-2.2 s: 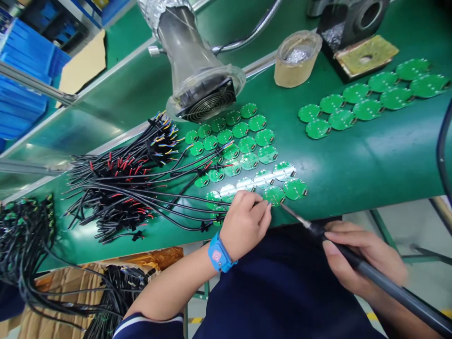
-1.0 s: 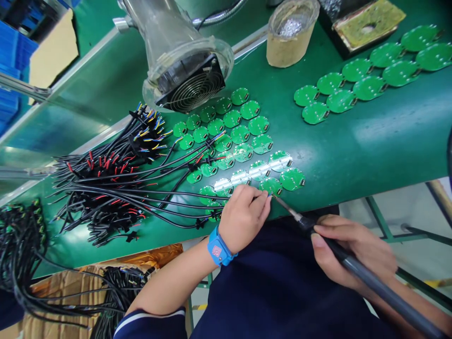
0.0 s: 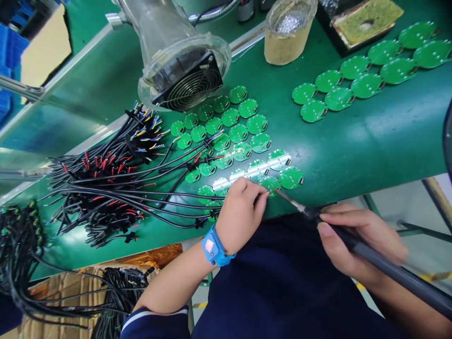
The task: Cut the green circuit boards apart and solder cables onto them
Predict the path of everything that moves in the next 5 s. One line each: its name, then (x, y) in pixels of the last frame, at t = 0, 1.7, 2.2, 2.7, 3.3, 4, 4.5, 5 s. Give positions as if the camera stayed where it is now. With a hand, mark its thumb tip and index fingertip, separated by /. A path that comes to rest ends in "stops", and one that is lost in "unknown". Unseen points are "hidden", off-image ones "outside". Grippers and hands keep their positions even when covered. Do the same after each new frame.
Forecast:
soldering iron: (353, 245) hidden hidden (391, 233) (393, 240) (392, 244) (384, 244) (385, 241)
long black cable: (162, 171) (162, 171) (146, 176) (172, 184) (191, 185) (195, 185) stops
left hand: (266, 195)/(268, 195) (267, 192)/(266, 198) (211, 143)/(211, 139) (271, 173)/(273, 173) (293, 185)/(292, 188) (293, 186)/(288, 189) (293, 184)/(288, 190) (292, 183)/(287, 191)

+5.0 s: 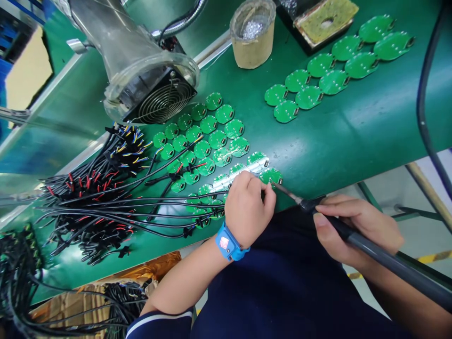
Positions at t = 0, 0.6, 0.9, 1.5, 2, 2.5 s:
soldering iron: (353, 237) (358, 225) (355, 225) (353, 222) (353, 220) (364, 212)
right hand: (315, 216)/(319, 210) (318, 207)/(324, 201) (314, 208)/(320, 201) (315, 208)/(319, 199) (315, 208)/(321, 200) (331, 202)/(337, 195)

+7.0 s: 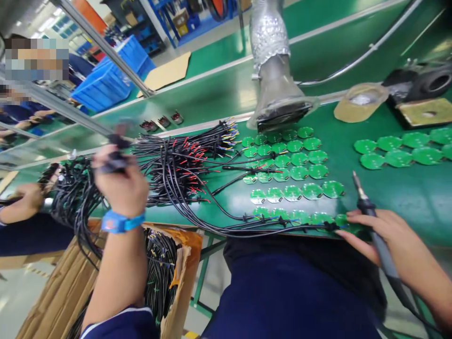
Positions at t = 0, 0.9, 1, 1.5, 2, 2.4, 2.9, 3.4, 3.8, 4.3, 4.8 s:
soldering iron: (376, 235) (366, 240) (354, 231) (358, 218) (340, 217) (335, 217) (342, 211) (336, 212) (335, 214) (363, 215) (377, 222)
bunch of short black cables: hidden (241, 173) (257, 175) stops
short black cable with red wire: hidden hidden (267, 164) (247, 210) (247, 210) (247, 209) (247, 211) (242, 211) (243, 215) (245, 216) (250, 217)
right hand: (341, 232)/(346, 219) (337, 233)/(333, 234) (335, 226)/(329, 226) (337, 214)/(331, 203) (312, 213)/(310, 209) (307, 214)/(309, 213) (313, 208)/(316, 209) (308, 211)/(309, 212) (308, 212)/(308, 212) (339, 213)/(341, 199) (342, 210)/(353, 201)

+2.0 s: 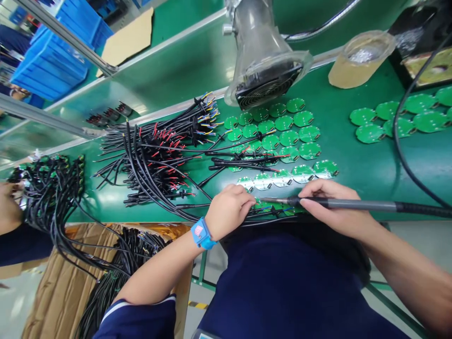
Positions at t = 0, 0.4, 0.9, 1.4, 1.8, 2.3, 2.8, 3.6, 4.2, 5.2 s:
soldering iron: (332, 203) (327, 203) (334, 197) (328, 198) (327, 200) (357, 200) (371, 205) (366, 201) (357, 202) (358, 201)
short black cable with red wire: hidden hidden hidden hidden hidden hidden (265, 156) (252, 205) (249, 206) (248, 208)
left hand: (253, 203)/(254, 204) (253, 202)/(255, 204) (253, 201)/(254, 205) (255, 202)/(252, 207) (256, 203)/(254, 210) (256, 203)/(252, 212) (279, 158)/(279, 154) (278, 204)/(276, 209) stops
right hand: (302, 200)/(299, 197) (297, 202)/(299, 201) (303, 195)/(306, 195) (298, 199)/(299, 199) (298, 200)/(298, 199) (332, 199)/(333, 184) (334, 195)/(347, 184) (326, 200)/(328, 199) (322, 202)/(323, 200) (320, 201)/(321, 198)

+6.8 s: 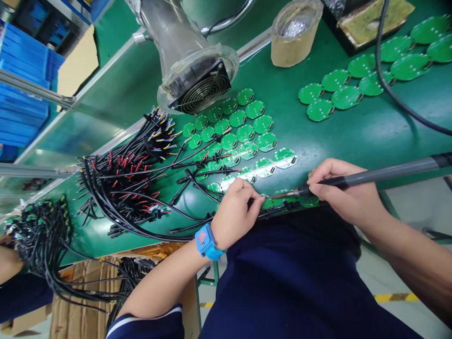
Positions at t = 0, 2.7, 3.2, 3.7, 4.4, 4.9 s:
soldering iron: (346, 181) (360, 189) (382, 189) stops
short black cable with red wire: hidden (213, 169) (238, 195) stops
left hand: (263, 199)/(262, 204) (239, 173)/(238, 168) (289, 197)/(289, 200) (290, 193)/(288, 198) (288, 194)/(285, 200) (290, 196)/(289, 202)
right hand: (308, 185)/(313, 187) (342, 189)/(350, 183) (349, 188)/(358, 188) unknown

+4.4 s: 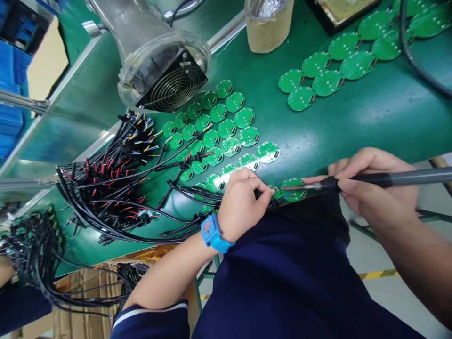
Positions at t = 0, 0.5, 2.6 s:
soldering iron: (360, 181) (360, 182) (373, 167)
short black cable with red wire: (225, 195) (224, 195) (237, 198)
left hand: (272, 190)/(269, 196) (275, 192)/(273, 198) (184, 158)/(187, 159)
right hand: (337, 181)/(348, 182) (329, 186)/(336, 181) (367, 173)/(383, 167)

